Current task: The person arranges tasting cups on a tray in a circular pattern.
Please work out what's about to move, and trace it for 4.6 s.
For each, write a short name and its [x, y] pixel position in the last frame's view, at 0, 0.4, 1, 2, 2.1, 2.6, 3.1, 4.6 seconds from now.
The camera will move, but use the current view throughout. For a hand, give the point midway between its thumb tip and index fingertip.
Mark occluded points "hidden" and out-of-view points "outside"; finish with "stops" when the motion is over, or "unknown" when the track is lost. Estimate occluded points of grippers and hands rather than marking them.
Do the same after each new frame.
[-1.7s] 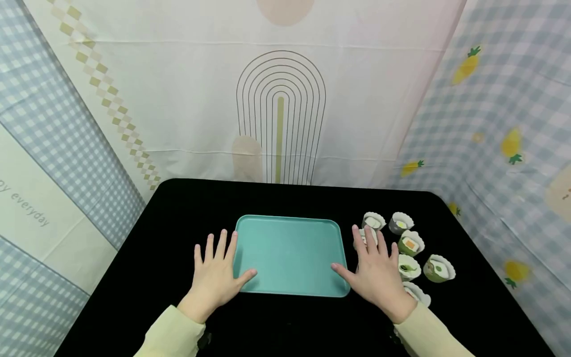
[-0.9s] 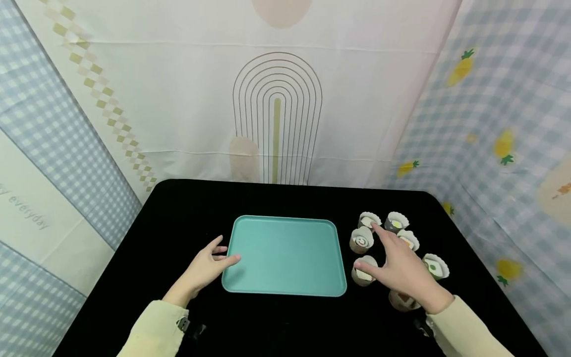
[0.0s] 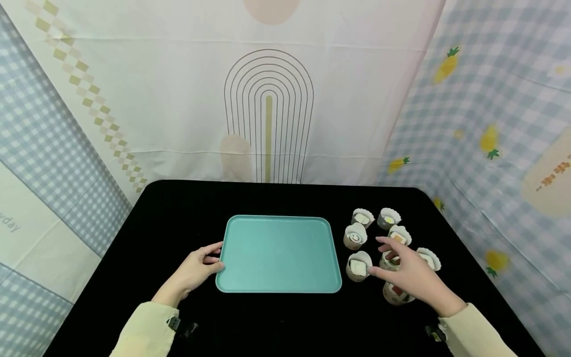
paper cup with red-centered square sushi: [395, 295] [395, 295] [399, 289] [400, 288] [399, 287] [380, 263] [341, 242] [295, 244]
right hand: [375, 253] [392, 261] [403, 284] [393, 289] [392, 287] [373, 264] [336, 244] [293, 247]

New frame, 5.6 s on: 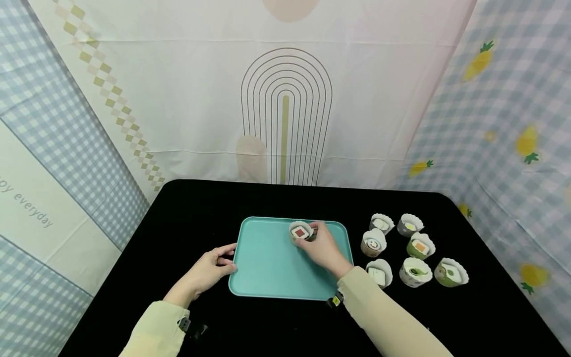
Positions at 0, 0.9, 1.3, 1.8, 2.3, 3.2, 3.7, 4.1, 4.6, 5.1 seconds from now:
right hand: [305, 232] [304, 224] [311, 223] [335, 232] [371, 245] [376, 261] [375, 268] [377, 276] stops

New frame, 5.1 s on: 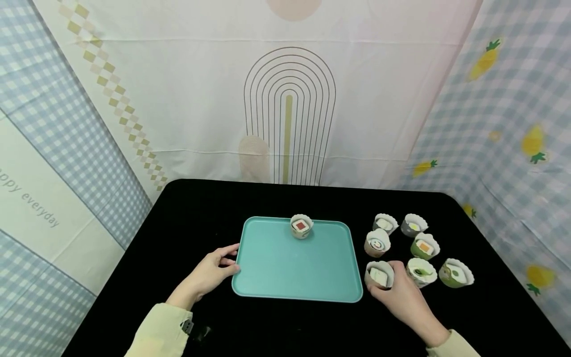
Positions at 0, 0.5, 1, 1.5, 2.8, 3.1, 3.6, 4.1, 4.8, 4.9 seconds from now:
paper cup with white square sushi: [379, 276] [363, 255] [330, 244] [329, 245] [318, 237] stops
right hand: [380, 275] [361, 253] [329, 244] [330, 246] [320, 237] [320, 237] [320, 237] [330, 236] [386, 241] [397, 242]

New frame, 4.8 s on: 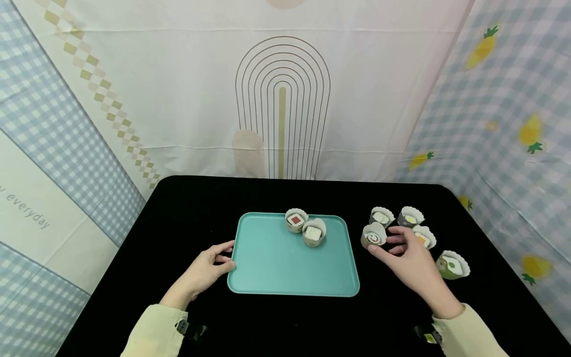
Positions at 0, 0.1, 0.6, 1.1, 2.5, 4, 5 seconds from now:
white paper cup with green sushi: [416, 266] [416, 266] [416, 266] [414, 264] [393, 260] [334, 248] [332, 248]
right hand: [383, 236] [393, 237] [409, 245] [409, 249] [390, 256] [331, 247] [334, 249]

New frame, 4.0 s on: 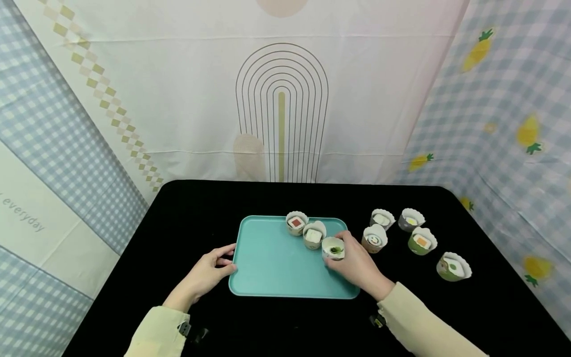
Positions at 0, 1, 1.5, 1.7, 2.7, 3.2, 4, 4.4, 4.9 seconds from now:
right hand: [331, 248] [334, 250] [334, 251] [334, 251] [341, 250] [335, 253] [365, 236] [381, 234] [377, 240]

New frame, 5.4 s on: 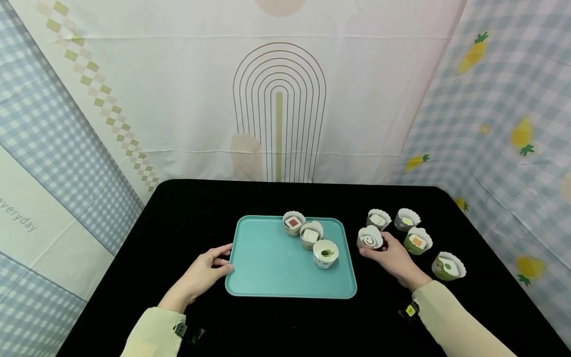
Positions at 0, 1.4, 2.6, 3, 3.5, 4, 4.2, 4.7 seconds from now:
paper cup with round swirl sushi: [369, 238] [374, 239] [327, 272] [321, 277] [320, 278] [312, 273] stops
right hand: [368, 243] [373, 242] [322, 274] [317, 280] [324, 284] [320, 280] [320, 280] [330, 275]

